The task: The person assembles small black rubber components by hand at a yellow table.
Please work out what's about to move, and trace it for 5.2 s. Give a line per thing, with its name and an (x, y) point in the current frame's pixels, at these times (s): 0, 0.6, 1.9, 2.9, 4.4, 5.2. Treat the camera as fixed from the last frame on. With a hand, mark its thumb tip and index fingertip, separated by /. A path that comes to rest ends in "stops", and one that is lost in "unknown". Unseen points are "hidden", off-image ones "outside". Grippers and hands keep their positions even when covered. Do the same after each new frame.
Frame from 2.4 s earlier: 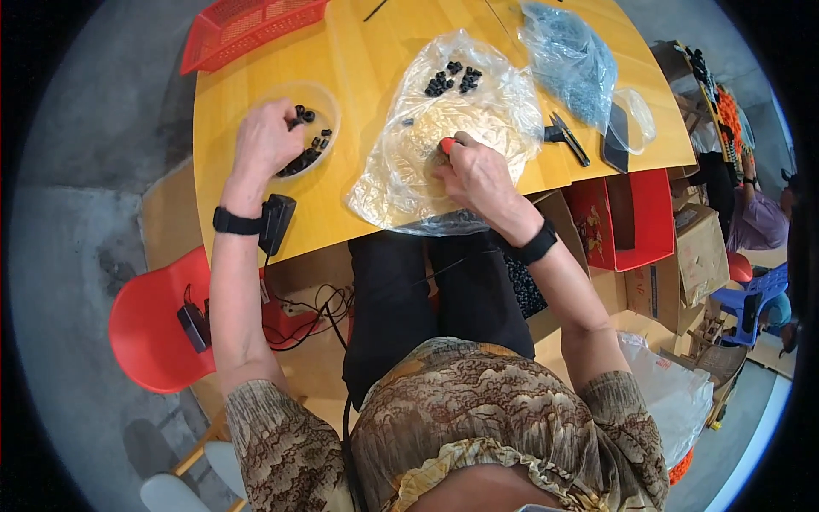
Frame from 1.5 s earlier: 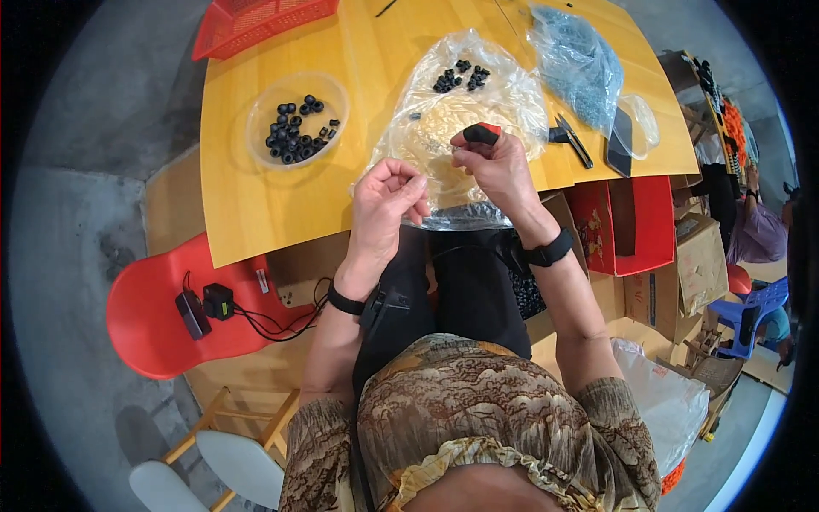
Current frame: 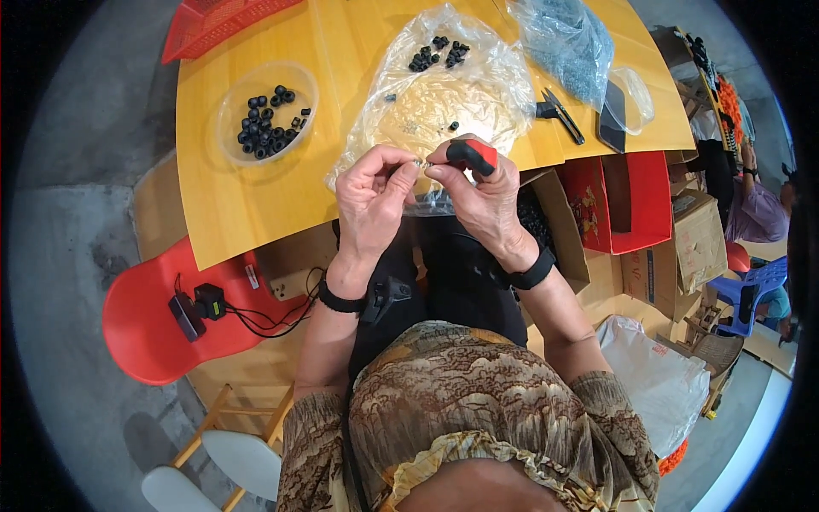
black rounded cap housing: hidden hidden hidden (422, 282) hidden (379, 227)
small black plunger insert: (453, 125) (453, 125) (453, 125) (453, 125) (453, 125) (451, 195)
small metal coil spring: (422, 163) (433, 168) hidden (447, 281) hidden (380, 226)
left hand: (416, 164)/(416, 165) (418, 165)/(418, 180) (390, 186)/(397, 193) (421, 295)/(417, 260) (405, 247)/(404, 232) (380, 230)/(382, 219)
right hand: (433, 168)/(435, 161) (438, 170)/(442, 163) (449, 199)/(451, 185) (455, 286)/(464, 279) (430, 267)/(431, 254) (462, 128)/(464, 120)

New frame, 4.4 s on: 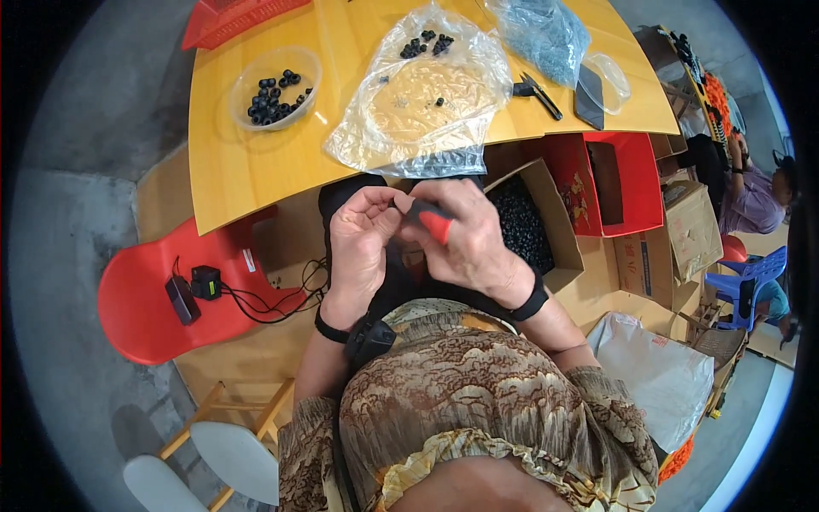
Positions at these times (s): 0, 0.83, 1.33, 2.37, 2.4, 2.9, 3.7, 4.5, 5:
black rounded cap housing: hidden (371, 188) (381, 207) (408, 245) (408, 246) (406, 248) (405, 244) (413, 245) (415, 247)
small black plunger insert: (439, 101) (437, 155) (435, 201) (426, 247) stops
small metal coil spring: hidden (373, 187) (382, 206) hidden hidden hidden hidden hidden hidden
left hand: (396, 205)/(395, 194) (372, 189)/(374, 182) (382, 210)/(384, 197) (421, 254)/(414, 231) (421, 254)/(414, 231) (417, 251)/(411, 232) (416, 245)/(405, 235) stops
right hand: (420, 225)/(420, 209) (450, 109)/(452, 102) (436, 210)/(423, 188) (419, 258)/(432, 237) (419, 259)/(433, 237) (425, 258)/(437, 238) (419, 256)/(427, 244) (421, 252)/(433, 247) (418, 268)/(435, 252)

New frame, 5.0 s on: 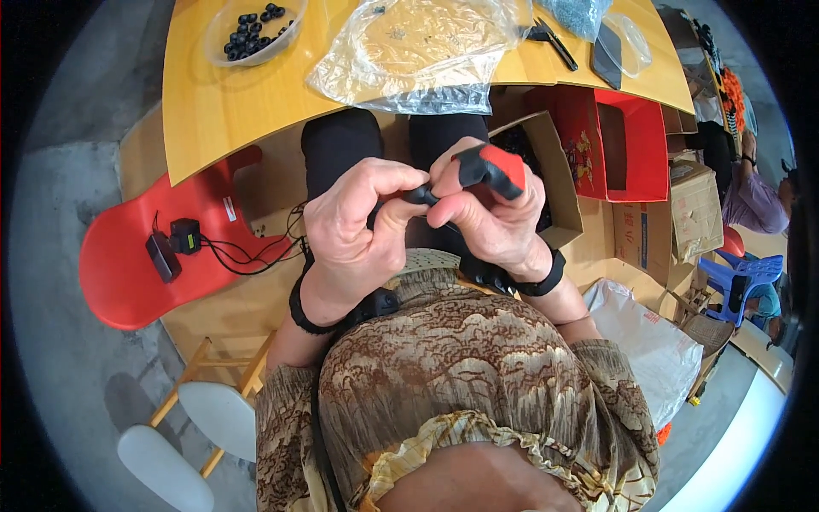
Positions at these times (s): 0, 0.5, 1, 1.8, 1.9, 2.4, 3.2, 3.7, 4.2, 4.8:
black rounded cap housing: (416, 195) (420, 209) (417, 201) (413, 181) (417, 183) (423, 180) (433, 176) (430, 199) (431, 195) (432, 188)
small black plunger insert: (431, 198) (436, 211) hidden hidden hidden hidden hidden (447, 198) (448, 194) (448, 190)
left hand: (423, 191)/(411, 182) (421, 198)/(414, 195) (412, 191)/(410, 190) (433, 182)/(419, 169) (440, 196)/(425, 167) (443, 195)/(451, 150) (449, 180)/(436, 157) (435, 190)/(427, 185) (439, 191)/(431, 182) (441, 178)/(438, 173)
right hand: (420, 221)/(441, 202) (423, 235)/(446, 207) (424, 220)/(443, 199) (421, 187)/(398, 188) (423, 193)/(406, 184) (411, 194)/(396, 194) (452, 177)/(413, 168) (442, 213)/(453, 190) (445, 198)/(454, 192) (446, 194)/(452, 183)

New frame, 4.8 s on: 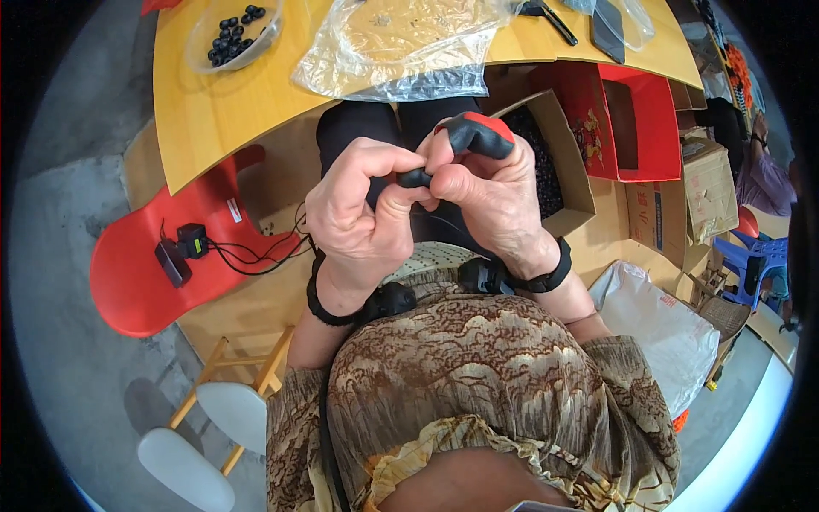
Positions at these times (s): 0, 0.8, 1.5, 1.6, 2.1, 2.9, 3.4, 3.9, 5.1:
black rounded cap housing: (409, 178) (398, 184) (391, 190) (392, 190) (399, 186) (408, 181) (412, 185) (420, 184) (422, 188)
small black plunger insert: (426, 179) hidden hidden hidden hidden (430, 177) (437, 186) (445, 186) (444, 193)
left hand: (420, 167)/(414, 162) (423, 189)/(402, 164) (426, 248)/(403, 147) (449, 266)/(412, 138) (399, 175)/(393, 114) (430, 176)/(406, 163) (432, 183)/(414, 166) (437, 189)/(420, 167) (439, 185)/(419, 174)
right hand: (423, 184)/(431, 171) (435, 151)/(380, 180) (426, 201)/(374, 196) (417, 214)/(376, 201) (363, 168)/(350, 157) (425, 199)/(435, 157) (435, 204)/(443, 173) (441, 205)/(455, 178) (435, 199)/(457, 182)

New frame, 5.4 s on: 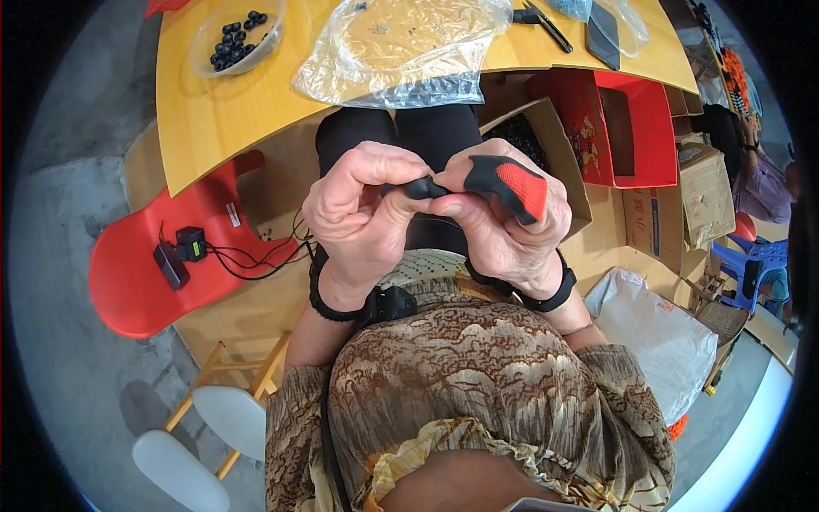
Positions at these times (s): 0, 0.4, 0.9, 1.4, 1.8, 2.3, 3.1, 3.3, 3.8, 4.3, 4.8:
black rounded cap housing: (417, 188) (420, 190) (418, 190) (409, 180) (410, 180) (412, 186) (398, 195) (401, 197) (406, 195) (392, 199) (390, 200)
small black plunger insert: (439, 192) (439, 193) (435, 192) (426, 185) (425, 181) (429, 187) hidden hidden hidden hidden hidden
left hand: (436, 188)/(417, 175) (439, 190)/(424, 175) (438, 189)/(422, 177) (432, 182)/(415, 169) (428, 177)/(410, 165) (436, 184)/(418, 171) (423, 189)/(409, 178) (421, 184)/(409, 179) (427, 187)/(415, 176) (421, 196)/(402, 183) (417, 195)/(394, 181)
right hand: (428, 205)/(450, 184) (435, 203)/(451, 184) (434, 197)/(448, 182) (419, 212)/(436, 179) (421, 184)/(435, 168) (426, 193)/(432, 165) (424, 184)/(390, 193) (425, 174)/(399, 192) (427, 160)/(403, 189) (428, 150)/(393, 205) (434, 173)/(376, 199)

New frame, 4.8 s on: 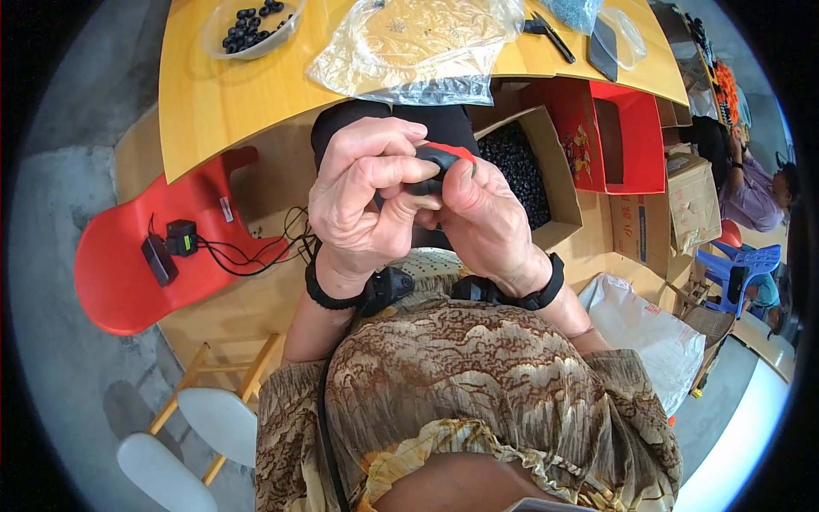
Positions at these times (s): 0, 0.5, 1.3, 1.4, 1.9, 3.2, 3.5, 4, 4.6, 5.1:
black rounded cap housing: (418, 187) (420, 192) hidden hidden hidden (425, 205) (420, 203) (419, 200) (415, 201) (425, 196)
left hand: (444, 184)/(424, 168) (432, 172)/(428, 171) (425, 193)/(427, 180) (433, 222)/(428, 218) (397, 160)/(375, 182) (429, 196)/(415, 181) (437, 199)/(414, 174) (437, 197)/(413, 177) (437, 200)/(409, 182) (433, 193)/(418, 179)
right hand: (469, 161)/(403, 185) (458, 167)/(399, 177) (463, 189)/(406, 190) (465, 235)/(406, 226) (381, 216)/(366, 209) (438, 227)/(456, 205) (448, 219)/(460, 193) (439, 215)/(454, 192) (428, 228)/(445, 200) (431, 216)/(449, 198)

